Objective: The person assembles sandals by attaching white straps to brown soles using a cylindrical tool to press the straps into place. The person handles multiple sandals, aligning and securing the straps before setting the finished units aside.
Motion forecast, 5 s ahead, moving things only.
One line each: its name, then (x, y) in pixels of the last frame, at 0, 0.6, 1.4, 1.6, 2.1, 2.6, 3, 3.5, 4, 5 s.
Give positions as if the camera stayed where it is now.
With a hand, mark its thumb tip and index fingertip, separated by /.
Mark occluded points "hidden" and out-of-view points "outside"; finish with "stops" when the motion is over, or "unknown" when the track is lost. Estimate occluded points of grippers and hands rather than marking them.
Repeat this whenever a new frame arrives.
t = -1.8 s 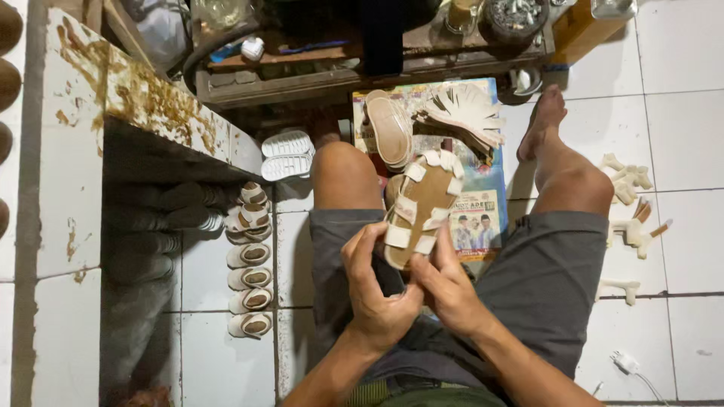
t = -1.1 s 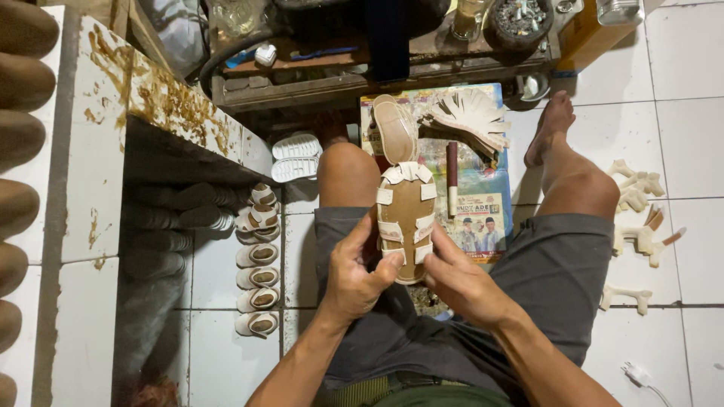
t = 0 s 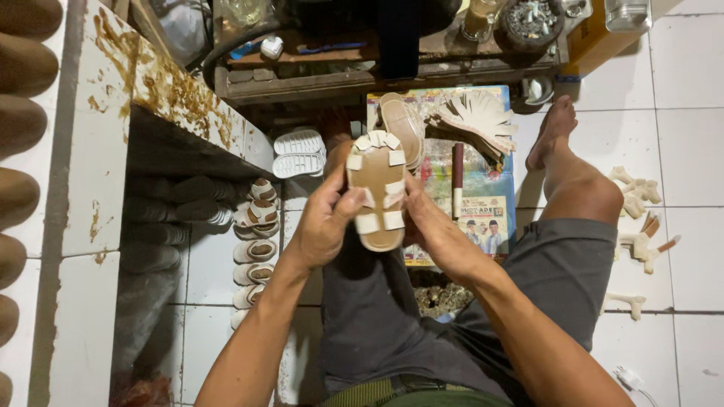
brown-soled sandal with white straps: (377, 190) (367, 194) (374, 216) (377, 217) (368, 218) (357, 214) (370, 201) (376, 201) (377, 205) (378, 210)
maroon and white cylindrical tool: (457, 179) (457, 179) (457, 179) (457, 179) (457, 179) (458, 172) (376, 240) (375, 234) (410, 225) (429, 221)
left hand: (360, 193)/(369, 159) (356, 204)/(352, 162) (377, 210)/(375, 190) (384, 216)/(375, 197) (376, 250)/(363, 186) (321, 193)/(349, 171) (357, 177)/(358, 159) (371, 176)/(364, 161) (373, 179)/(366, 162) (372, 184)/(366, 165)
right hand: (421, 188)/(398, 161) (382, 174)/(368, 156) (391, 215)/(378, 184) (399, 218)/(390, 197) (400, 210)/(391, 179) (453, 182)/(455, 168) (403, 250)/(393, 222) (410, 241)/(396, 221) (419, 236)/(408, 213) (430, 238)/(426, 211)

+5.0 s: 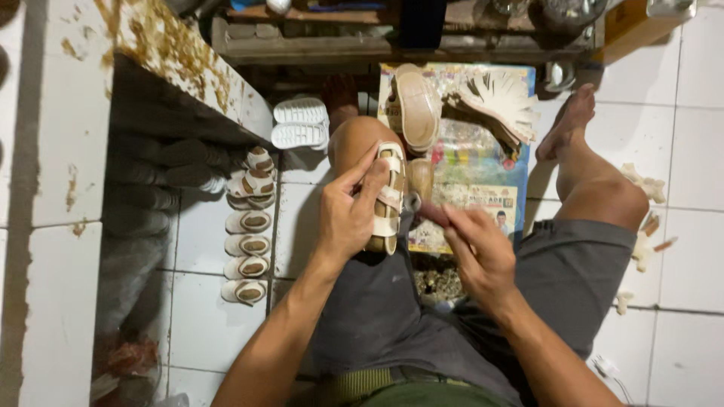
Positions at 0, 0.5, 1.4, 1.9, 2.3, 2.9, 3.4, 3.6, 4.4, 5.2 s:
brown-soled sandal with white straps: (387, 198) (385, 200) (384, 200) (377, 198) (382, 209) (387, 212) (393, 214) (386, 213) (400, 198) (398, 198)
maroon and white cylindrical tool: (443, 217) (438, 205) (436, 197) (464, 189) (412, 206) (441, 204) (423, 217) (440, 211) (416, 215) (424, 216)
left hand: (383, 170)/(377, 147) (385, 167)/(381, 147) (378, 167)/(380, 150) (370, 176)/(379, 156) (408, 230)/(406, 164) (402, 228)/(405, 174) (406, 236)/(411, 179) (407, 237)/(409, 175) (411, 236)/(419, 164) (408, 239)/(420, 168)
right hand: (439, 231)/(438, 203) (450, 214)/(447, 189) (437, 211)/(436, 186) (461, 207)/(461, 183) (428, 219)/(423, 191) (443, 217)/(438, 191) (438, 227)/(434, 201) (444, 220)/(441, 196) (440, 222)/(437, 199) (438, 227)/(436, 202)

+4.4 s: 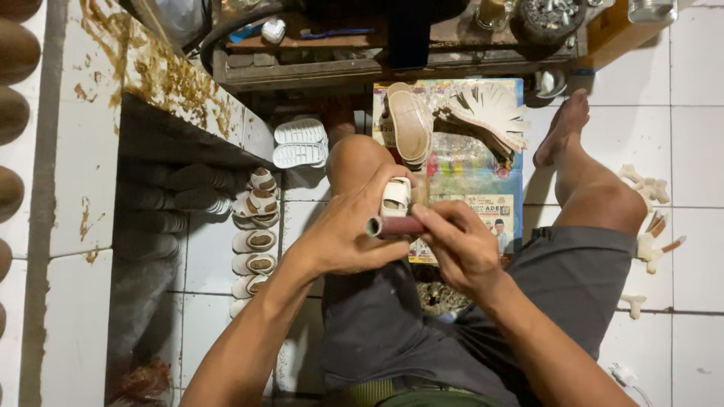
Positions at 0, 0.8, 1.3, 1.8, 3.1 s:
brown-soled sandal with white straps: (394, 210) (391, 211) (383, 212) (392, 228) (393, 222)
maroon and white cylindrical tool: (409, 226) (417, 227) (440, 226) (439, 227) (430, 238)
left hand: (406, 247)/(410, 177) (403, 249)/(411, 180) (402, 247)/(401, 175) (404, 256)/(405, 192) (413, 257)/(414, 190)

